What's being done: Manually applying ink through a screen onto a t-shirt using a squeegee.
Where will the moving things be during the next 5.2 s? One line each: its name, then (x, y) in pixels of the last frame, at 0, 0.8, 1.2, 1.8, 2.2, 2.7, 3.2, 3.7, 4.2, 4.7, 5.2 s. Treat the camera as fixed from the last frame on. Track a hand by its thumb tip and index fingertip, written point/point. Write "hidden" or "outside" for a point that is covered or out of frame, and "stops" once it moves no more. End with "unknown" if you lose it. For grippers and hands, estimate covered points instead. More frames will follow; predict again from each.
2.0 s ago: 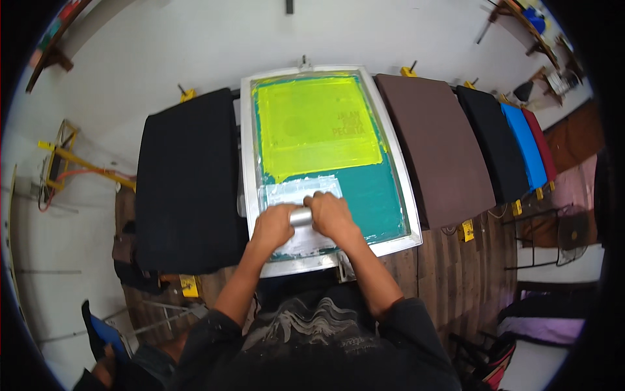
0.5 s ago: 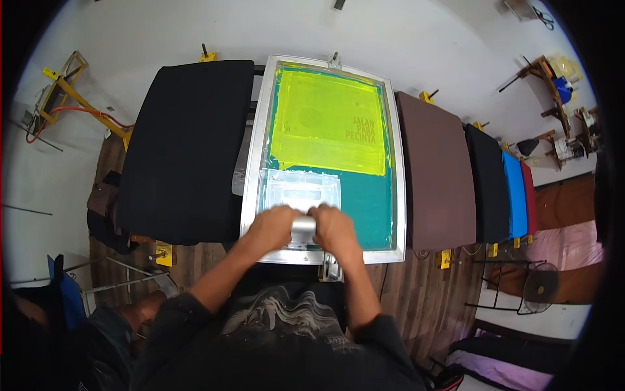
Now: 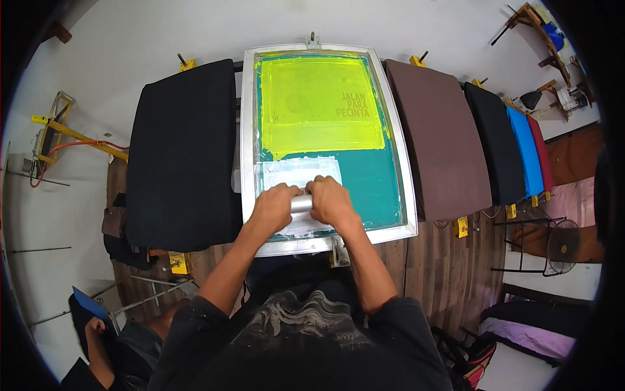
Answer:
silver metal-handled squeegee: (302, 203) (312, 229) (309, 227) (310, 229) (308, 229) (311, 231) (303, 224) (306, 210) (305, 188) (309, 233) (308, 230)
left hand: (283, 207)/(297, 194) (290, 237)/(302, 223) (288, 236)/(300, 221) (290, 238)/(301, 222) (288, 240)/(299, 222) (289, 240)/(300, 222) (292, 231)/(300, 225) (289, 217)/(302, 201) (288, 195)/(299, 186) (290, 242)/(304, 222) (292, 236)/(303, 220)
right hand: (316, 206)/(312, 195) (346, 264)/(353, 262) (346, 260)/(343, 260) (342, 260)/(349, 266) (342, 261)/(347, 265) (330, 249)/(334, 223) (320, 231)/(316, 221) (323, 219)/(312, 198) (321, 193)/(314, 183) (325, 241)/(314, 223) (323, 239)/(313, 220)

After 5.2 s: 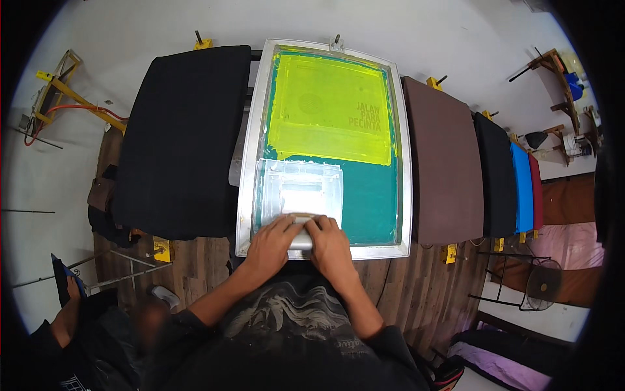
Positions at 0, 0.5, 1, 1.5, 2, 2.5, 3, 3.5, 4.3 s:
silver metal-handled squeegee: (302, 235) (286, 191) (297, 227) (314, 209) (300, 201) (303, 224) (301, 238) (308, 209) (318, 187)
left hand: (285, 238)/(299, 224) (269, 195)/(285, 182) (281, 234)/(295, 217) (298, 212)/(311, 202) (285, 202)/(302, 188) (283, 231)/(299, 214) (282, 245)/(296, 227) (289, 212)/(305, 197) (297, 192)/(310, 181)
right hand: (315, 245)/(309, 225) (303, 196)/(297, 184) (316, 229)/(305, 216) (329, 215)/(323, 203) (318, 208)/(311, 193) (321, 235)/(310, 214) (315, 248)/(307, 228) (324, 219)/(319, 200) (329, 195)/(323, 178)

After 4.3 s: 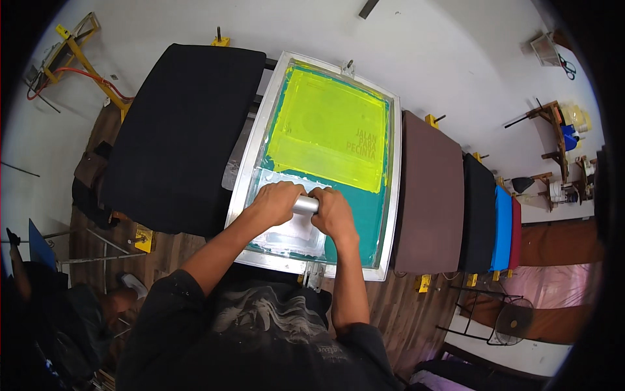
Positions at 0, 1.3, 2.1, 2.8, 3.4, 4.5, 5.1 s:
silver metal-handled squeegee: (306, 205) (288, 247) (287, 249) (287, 257) (294, 219) (292, 227) (293, 251)
left hand: (286, 206)/(299, 198) (268, 247)/(287, 233) (267, 253)/(286, 236) (270, 254)/(284, 244) (277, 217)/(292, 209) (271, 227)/(289, 214) (273, 254)/(288, 237)
right hand: (315, 215)/(312, 197) (303, 255)/(296, 236) (303, 259)/(297, 239) (300, 269)/(295, 245) (307, 224)/(302, 211) (306, 237)/(301, 218) (307, 263)/(298, 240)

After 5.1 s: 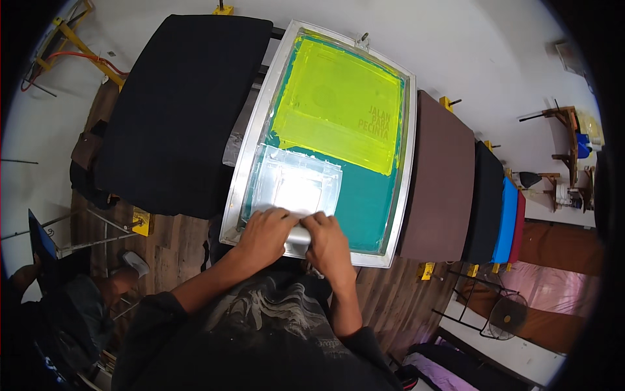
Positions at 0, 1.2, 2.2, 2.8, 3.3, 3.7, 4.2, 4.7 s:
silver metal-handled squeegee: (299, 233) (290, 228) (294, 224) (297, 198) (292, 238) (318, 193) (318, 197) (306, 185)
left hand: (277, 235)/(294, 218) (271, 228)/(289, 216) (274, 224)/(290, 208) (279, 194)/(295, 183) (274, 240)/(290, 224) (296, 192)/(310, 186) (296, 197)/(307, 192) (284, 189)/(295, 182)
right hand: (314, 246)/(304, 222) (303, 237)/(300, 219) (310, 232)/(303, 212) (312, 205)/(308, 189) (305, 246)/(300, 226) (331, 203)/(322, 186) (328, 207)/(322, 191) (319, 197)/(311, 182)

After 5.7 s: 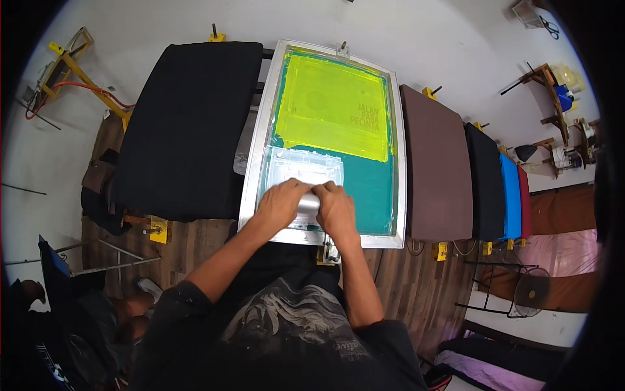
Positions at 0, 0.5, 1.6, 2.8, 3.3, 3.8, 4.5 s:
silver metal-handled squeegee: (309, 200) (307, 193) (306, 186) (302, 213) (307, 220) (308, 188) (308, 189)
left hand: (292, 201)/(305, 189) (291, 191)/(303, 183) (289, 187)/(304, 176) (284, 214)/(300, 200) (289, 223)/(303, 209) (291, 190)/(306, 181) (290, 187)/(304, 178)
right hand: (322, 206)/(314, 193) (322, 198)/(313, 185) (320, 191)/(312, 177) (318, 218)/(308, 203) (318, 229)/(313, 210) (324, 196)/(314, 181) (325, 196)/(314, 179)

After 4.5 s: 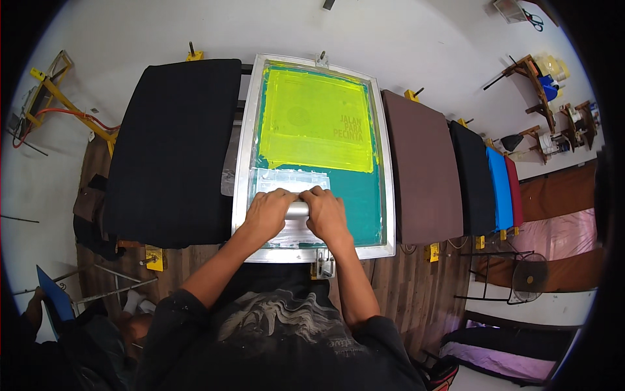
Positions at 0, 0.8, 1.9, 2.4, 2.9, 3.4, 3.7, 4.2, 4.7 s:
silver metal-handled squeegee: (298, 208) (287, 198) (297, 242) (301, 203) (302, 214) (302, 242) (301, 209) (299, 236) (300, 240)
left hand: (280, 208)/(293, 198) (272, 198)/(284, 190) (279, 241)/(291, 230) (284, 205)/(294, 196) (282, 219)/(294, 212) (283, 242)/(295, 229) (281, 213)/(295, 203) (280, 238)/(293, 224) (282, 244)/(293, 229)
right hand: (315, 214)/(304, 198) (303, 202)/(292, 189) (311, 252)/(301, 230) (312, 207)/(305, 196) (317, 222)/(305, 208) (315, 247)/(305, 230) (315, 214)/(306, 201) (315, 244)/(303, 226) (313, 248)/(304, 231)

